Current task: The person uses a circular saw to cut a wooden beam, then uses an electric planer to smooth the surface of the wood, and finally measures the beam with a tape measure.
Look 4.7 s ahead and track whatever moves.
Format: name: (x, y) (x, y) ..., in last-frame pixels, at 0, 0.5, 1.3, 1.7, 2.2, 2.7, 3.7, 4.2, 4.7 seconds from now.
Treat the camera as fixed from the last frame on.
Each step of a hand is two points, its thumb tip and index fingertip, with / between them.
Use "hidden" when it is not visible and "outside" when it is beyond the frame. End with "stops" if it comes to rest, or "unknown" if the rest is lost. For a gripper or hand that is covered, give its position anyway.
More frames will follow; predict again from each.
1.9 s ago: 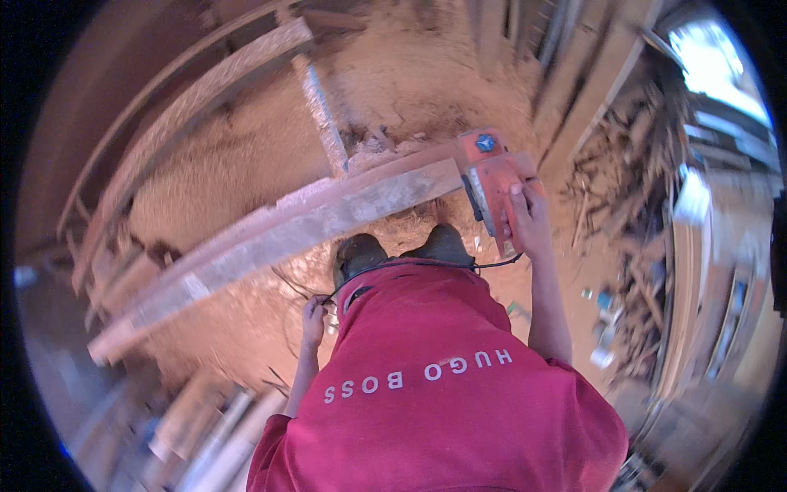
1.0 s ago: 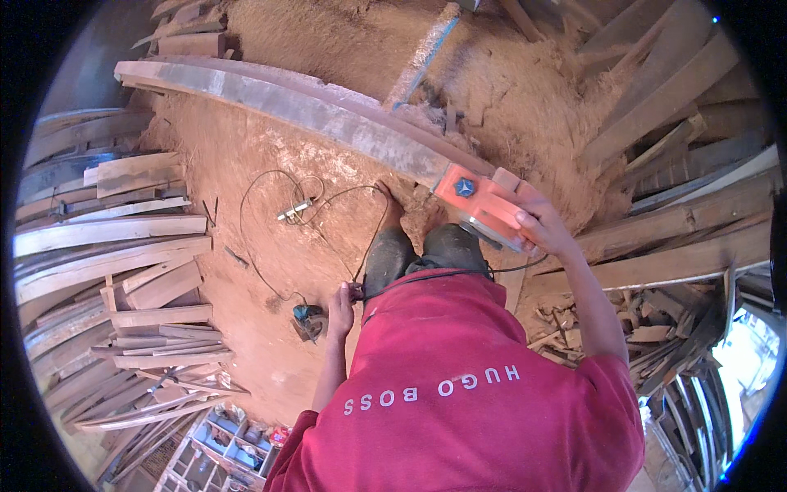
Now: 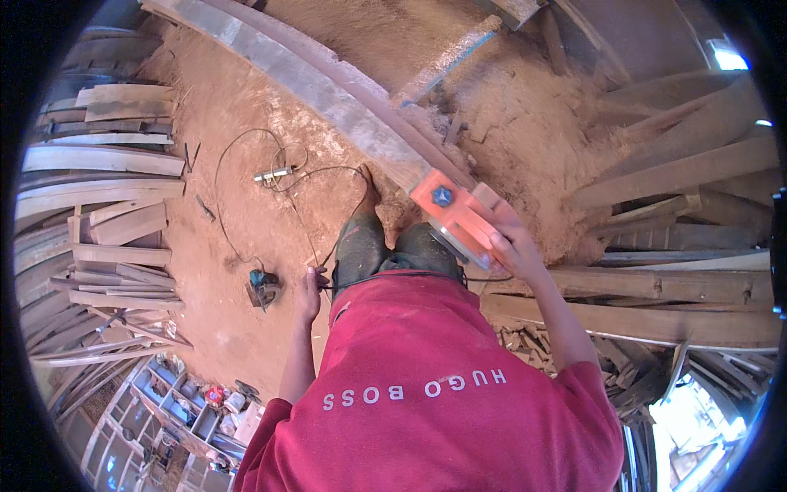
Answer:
orange electric planer: (460, 218) (395, 154) (389, 154) (377, 139) (451, 208) (337, 111) (196, 18) (174, 6) outside
black power cord: (327, 283) (324, 292) (320, 297) (318, 288) (332, 280) (300, 262) (240, 150) (207, 117) (182, 99)
left hand: (308, 269)/(325, 273) (289, 287)/(306, 289) (282, 283)/(301, 283) (281, 292)/(300, 291) (302, 262)/(318, 268) (262, 251)/(279, 263) (197, 196)/(220, 202) (172, 157)/(193, 161) (144, 134)/(161, 141)
right hand: (492, 234)/(484, 235) (409, 149)/(399, 139) (402, 144)/(393, 140) (381, 125)/(373, 116) (480, 228)/(476, 234) (345, 110)/(347, 118) (191, 8)/(200, 19) outside/(174, 2) outside

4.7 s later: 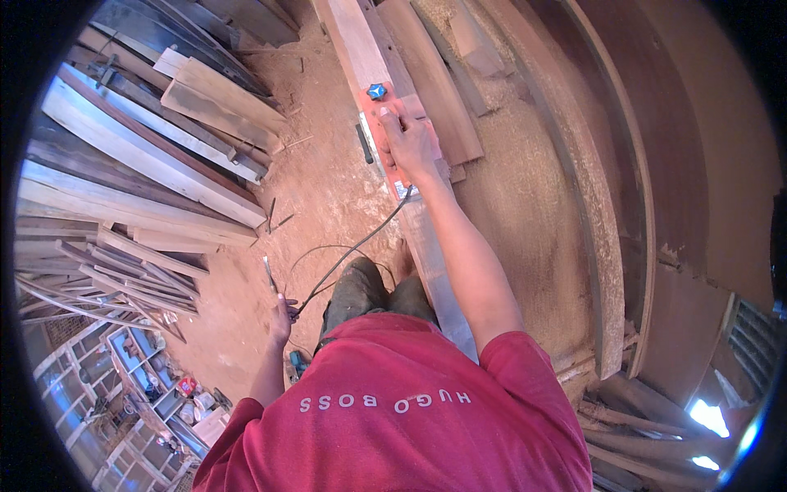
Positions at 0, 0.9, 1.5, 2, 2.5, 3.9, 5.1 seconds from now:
orange electric planer: (389, 135) (343, 14) outside outside outside (394, 129) outside
black power cord: (334, 268) (308, 168) (293, 107) (280, 57) (277, 76) (282, 228) (306, 101)
left hand: (279, 294)/(296, 304) (257, 196)/(276, 212) (240, 132)/(257, 149) (229, 82)/(250, 95) (200, 116)/(224, 122) (233, 194)/(246, 210) (223, 106)/(229, 130)
right hand: (382, 112)/(382, 117) outside/(344, 12) outside outside outside (410, 136)/(405, 154) outside

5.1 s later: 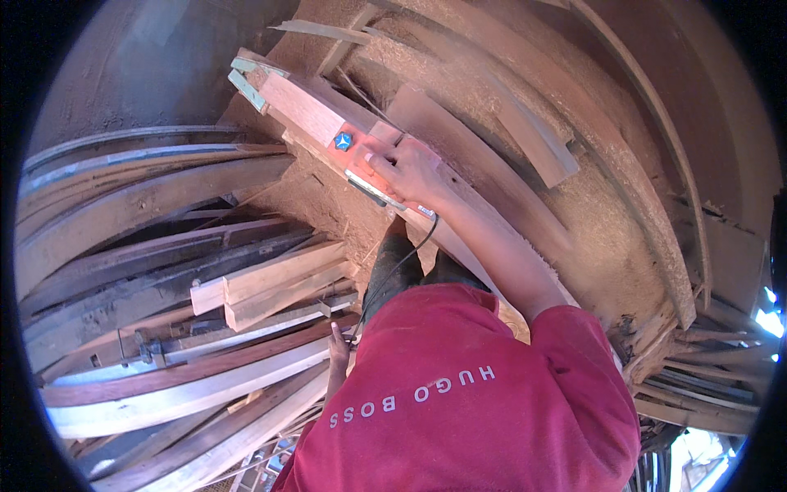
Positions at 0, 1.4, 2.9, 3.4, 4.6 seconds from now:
orange electric planer: (375, 166) (315, 106) (482, 417) (528, 440) (542, 388)
black power cord: (400, 264) hidden (517, 373) (546, 408) (500, 306)
left hand: (331, 323)/(347, 330) (292, 281)/(304, 285) (583, 283)/(582, 268) (623, 395)/(626, 391) (639, 383)/(644, 370)
right hand: (371, 160)/(373, 161) (301, 93)/(318, 78) (470, 436)/(472, 431) (518, 451)/(519, 449) (537, 389)/(537, 388)

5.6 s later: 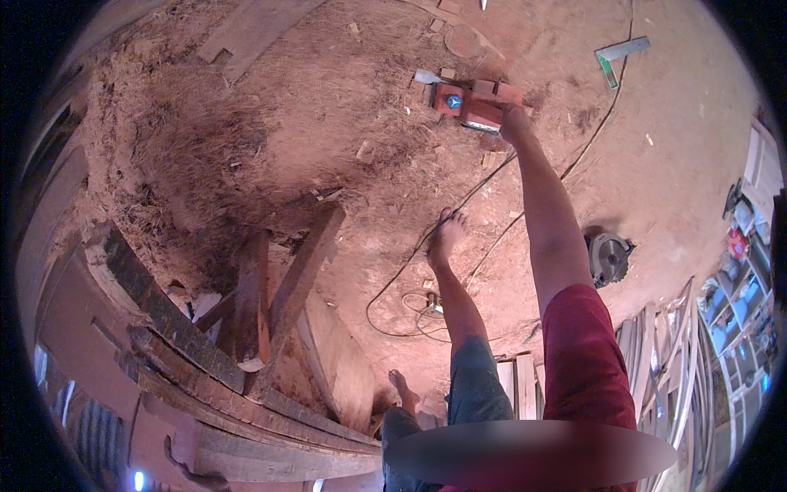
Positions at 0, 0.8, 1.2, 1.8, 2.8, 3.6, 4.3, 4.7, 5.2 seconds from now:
long wooden beam: (264, 453) (264, 453) (264, 453) (264, 453) outside outside outside outside outside
right hand: (500, 111)/(493, 101) (509, 303)/(511, 281) (525, 418)/(530, 382) outside/(304, 476) (275, 488)/(272, 467) outside outside outside outside

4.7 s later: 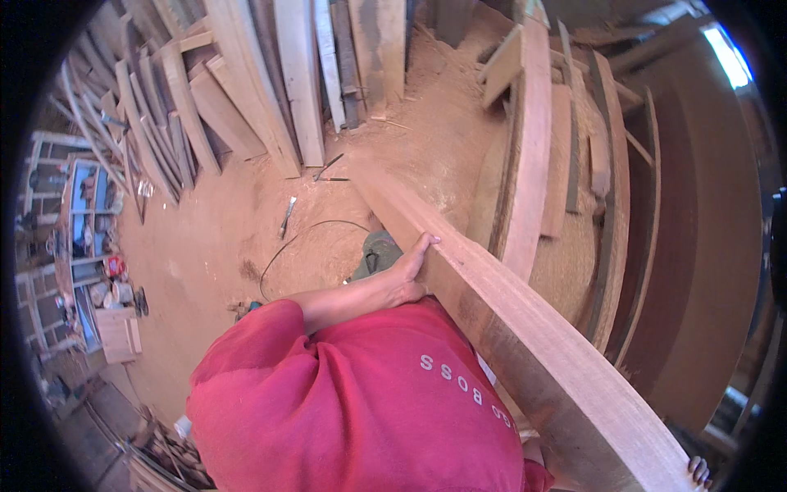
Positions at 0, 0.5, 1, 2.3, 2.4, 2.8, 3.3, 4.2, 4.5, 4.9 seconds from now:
long wooden beam: (492, 307) (477, 219) (419, 99) hidden hidden hidden outside outside hidden hidden
left hand: (440, 237)/(450, 246) (332, 160)/(350, 176) (290, 114)/(311, 125) (226, 2)/outside outside (231, 1)/outside (286, 83)/(278, 75) (426, 160)/(416, 159) (514, 161)/(508, 161) (572, 159)/(567, 158)
right hand: (630, 425)/(640, 407) (658, 260)/(661, 243) unknown

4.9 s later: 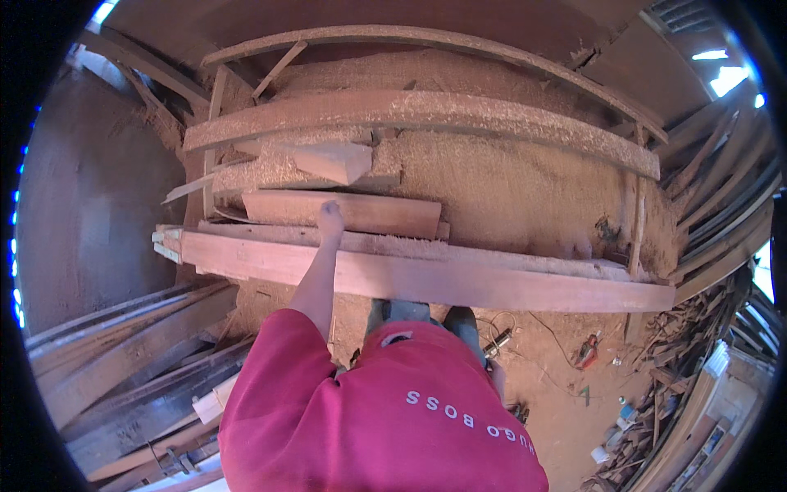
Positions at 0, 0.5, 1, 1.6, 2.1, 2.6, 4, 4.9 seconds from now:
short wooden block: (330, 161) (331, 157) (307, 158) (420, 318) (483, 371) (474, 289) outside hidden
left hand: (342, 204)/(340, 202) (337, 154)/(348, 159) (314, 175)/(329, 172) (457, 297)/(451, 296) (457, 335)/(465, 329) (404, 319)/(402, 303) outside outside
right hand: (484, 366)/(489, 360) (483, 371)/(486, 367) (493, 347)/(495, 343) (467, 335)/(476, 311) (493, 333)/(510, 310) (513, 318)/(517, 309) (363, 413)/(363, 410) (420, 472)/(421, 470)

